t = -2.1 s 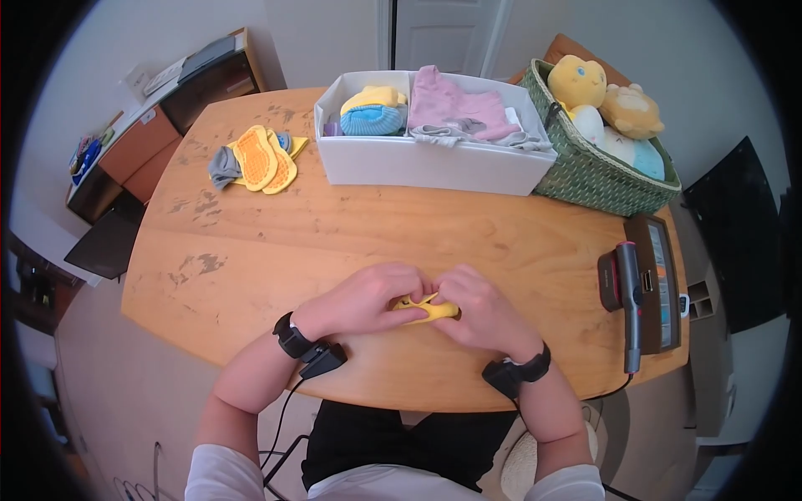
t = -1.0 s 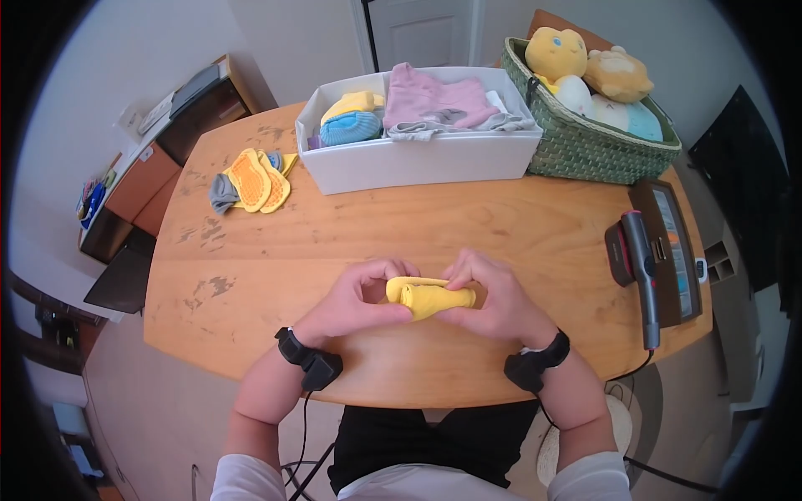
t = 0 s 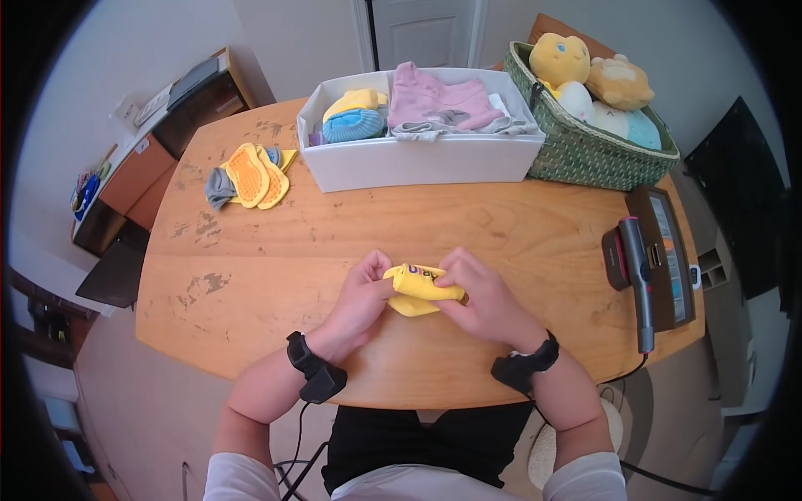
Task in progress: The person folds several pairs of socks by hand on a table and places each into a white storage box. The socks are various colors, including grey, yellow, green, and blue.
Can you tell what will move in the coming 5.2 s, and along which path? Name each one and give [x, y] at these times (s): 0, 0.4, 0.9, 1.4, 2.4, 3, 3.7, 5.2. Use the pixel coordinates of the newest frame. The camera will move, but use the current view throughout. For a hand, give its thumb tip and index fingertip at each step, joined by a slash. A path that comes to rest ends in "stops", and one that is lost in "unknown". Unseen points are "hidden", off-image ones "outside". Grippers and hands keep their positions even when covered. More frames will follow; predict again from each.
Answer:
yellow rolled sock bundle with lettering: [421, 287] [424, 278] [420, 285] [420, 278] [423, 269] [421, 295] [425, 270] [425, 280]
left hand: [405, 278]/[392, 272] [412, 275]/[404, 270] [421, 288]/[413, 259] [424, 294]/[419, 263] [415, 287]/[413, 249] [411, 307]/[386, 288] [418, 288]/[411, 250] [416, 272]/[424, 280]
right hand: [439, 300]/[444, 282] [452, 283]/[450, 279] [446, 291]/[440, 285] [446, 285]/[442, 260] [439, 285]/[438, 256] [433, 308]/[454, 289] [438, 288]/[447, 252] [438, 279]/[432, 267]

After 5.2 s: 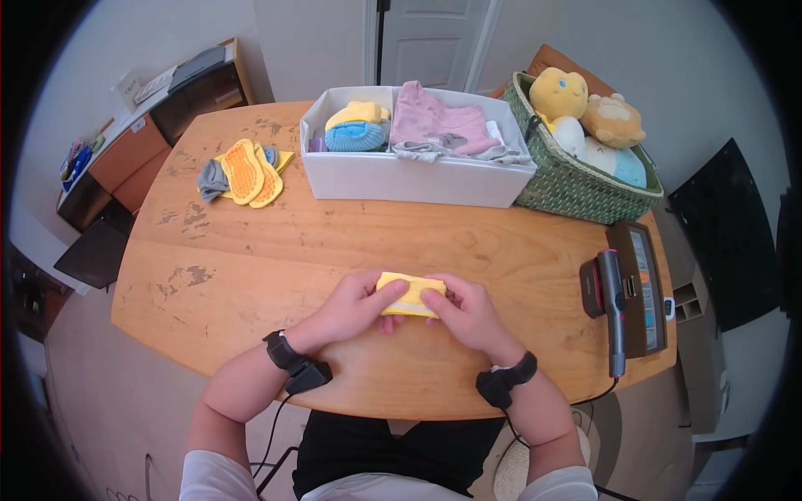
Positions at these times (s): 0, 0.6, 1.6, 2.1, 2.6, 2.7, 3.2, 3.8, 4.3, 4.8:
yellow rolled sock bundle with lettering: [411, 294] [412, 281] [416, 302] [411, 286] [410, 302] [409, 308] [402, 287] [343, 88] [363, 100] [368, 98]
left hand: [404, 286]/[410, 294] [406, 293]/[405, 280] [412, 317]/[408, 294] [406, 303]/[408, 274] [406, 316]/[400, 300] [403, 318]/[400, 306] [403, 296]/[407, 280] [354, 102]/[350, 75] [349, 90]/[342, 95] [358, 89]/[359, 100]
right hand: [424, 294]/[418, 283] [418, 306]/[424, 272] [426, 298]/[421, 280] [423, 303]/[422, 272] [426, 309]/[424, 287] [427, 314]/[422, 292] [432, 282]/[422, 269] [428, 284]/[418, 282] [425, 291]/[419, 293] [423, 297]/[418, 294]

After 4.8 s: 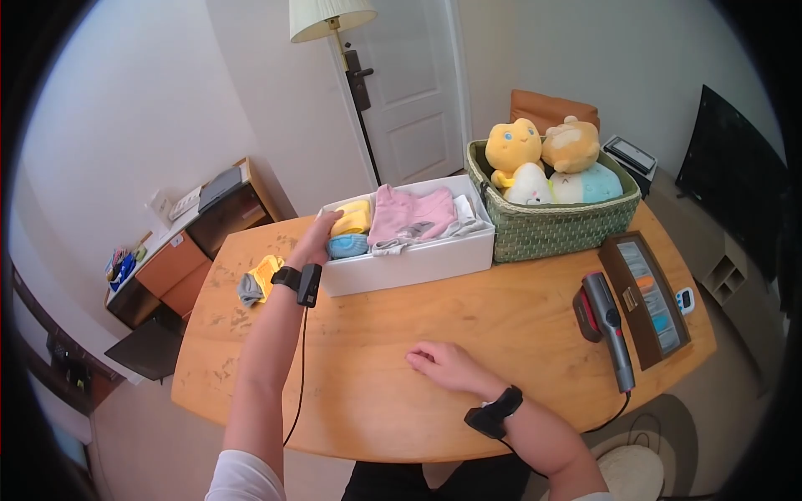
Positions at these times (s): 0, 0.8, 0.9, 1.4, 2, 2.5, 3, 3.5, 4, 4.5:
yellow sock with orange grip sole: [266, 272] [266, 272] [266, 272] [266, 272] [266, 272] [266, 281] [309, 335] [380, 362] [395, 362] [381, 363]
yellow sock with orange grip sole: hidden hidden hidden hidden hidden hidden [342, 341] [416, 366] [425, 370] [416, 369]
left hand: [338, 207]/[346, 212] [351, 243]/[332, 231] [350, 243]/[336, 234] [340, 223]/[331, 223] [296, 251]/[286, 243] [285, 296]/[282, 290] [317, 328]/[324, 320] [372, 364]/[367, 349] [379, 365]/[375, 355] [357, 342]/[351, 331]
right hand: [410, 358]/[411, 357] [409, 362]/[411, 358] [410, 363]/[411, 358] [410, 364]/[411, 359] [409, 363]/[410, 360] [409, 364]/[410, 360] [408, 358]/[403, 358] [401, 365]/[402, 342] [408, 362]/[420, 327] [401, 368]/[409, 338]

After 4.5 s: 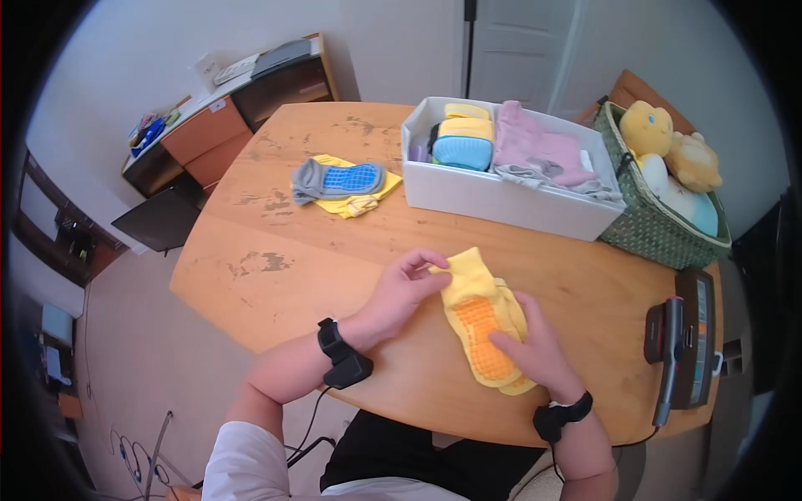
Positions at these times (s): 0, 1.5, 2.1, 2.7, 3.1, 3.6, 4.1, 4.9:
yellow sock with orange grip sole: [480, 323] [443, 298] stops
yellow sock with orange grip sole: [511, 338] [490, 354] [486, 355] [483, 352] [497, 350] [499, 343] [493, 328] [490, 335]
left hand: [448, 282]/[444, 266] [446, 306]/[453, 306] [460, 290]/[472, 314] [451, 273]/[459, 305] [454, 291]/[462, 307] [454, 274]/[462, 281] [469, 315]/[476, 287] [469, 326]/[479, 301]
right hand: [494, 332]/[508, 295] [503, 343]/[488, 318] [504, 354]/[476, 336] [509, 354]/[476, 333] [511, 349]/[492, 323] [516, 332]/[508, 310] [508, 325]/[509, 285] [504, 330]/[506, 309]

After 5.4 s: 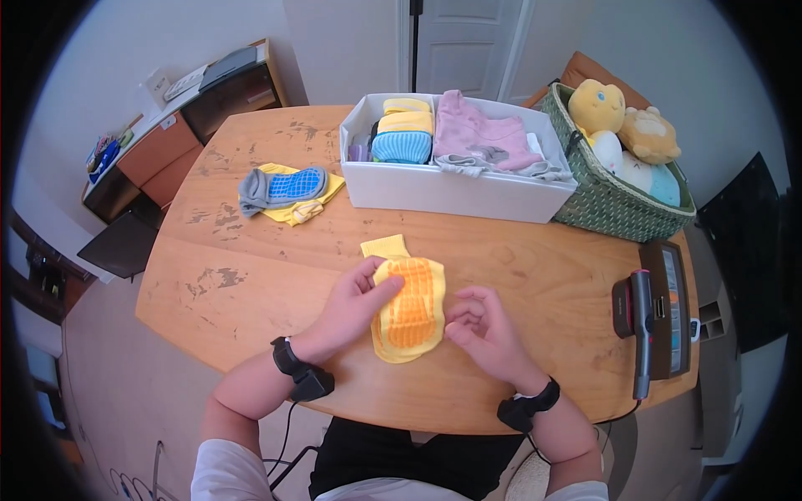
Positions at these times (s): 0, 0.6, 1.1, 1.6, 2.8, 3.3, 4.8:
yellow sock with orange grip sole: [386, 294] [386, 294] [403, 292] [409, 301] [413, 304] stops
yellow sock with orange grip sole: [411, 304] [396, 295] [403, 292] [411, 304] stops
left hand: [402, 277]/[407, 272] [387, 260]/[381, 258] [394, 258]/[393, 253] [402, 269]/[403, 260] [413, 278]/[416, 259] [411, 278]/[418, 252] [409, 275]/[414, 251]
right hand: [449, 329]/[452, 305] [428, 354]/[424, 343] [428, 347]/[428, 340] [428, 356]/[426, 348] [426, 362]/[419, 355] [427, 362]/[419, 356] [421, 370]/[414, 360]

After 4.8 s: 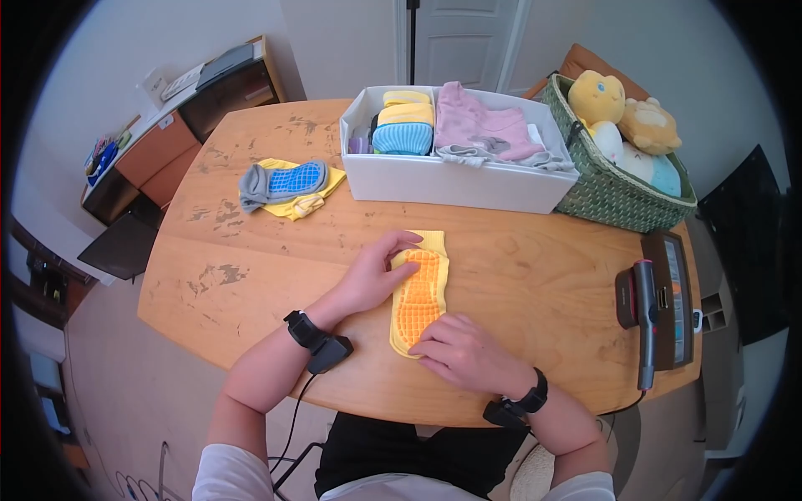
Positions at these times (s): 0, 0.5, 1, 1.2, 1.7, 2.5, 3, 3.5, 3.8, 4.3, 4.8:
yellow sock with orange grip sole: [420, 294] [419, 290] [418, 287] [417, 287] [427, 285] [433, 275] [435, 276] [435, 275] [436, 276] [443, 274] [443, 274]
yellow sock with orange grip sole: [419, 298] [419, 294] [418, 291] [418, 289] [427, 288] [434, 278] [436, 281] [435, 279] [435, 279] [443, 279] [442, 277]
left hand: [412, 268]/[417, 242] [410, 263]/[412, 237] [395, 265]/[398, 245] [401, 322]/[407, 312] [404, 341]/[417, 329] [425, 341]/[429, 330] [426, 332]/[424, 327] [426, 326]/[423, 322] stops
right hand: [426, 362]/[419, 353] [426, 358]/[421, 352] [440, 341]/[439, 333] [441, 343]/[441, 336] [439, 345]/[444, 340] [453, 331]/[459, 326] [449, 332]/[453, 326] [446, 324]/[451, 320] [449, 334]/[451, 326] [450, 326]/[453, 320] [452, 326]/[454, 316]

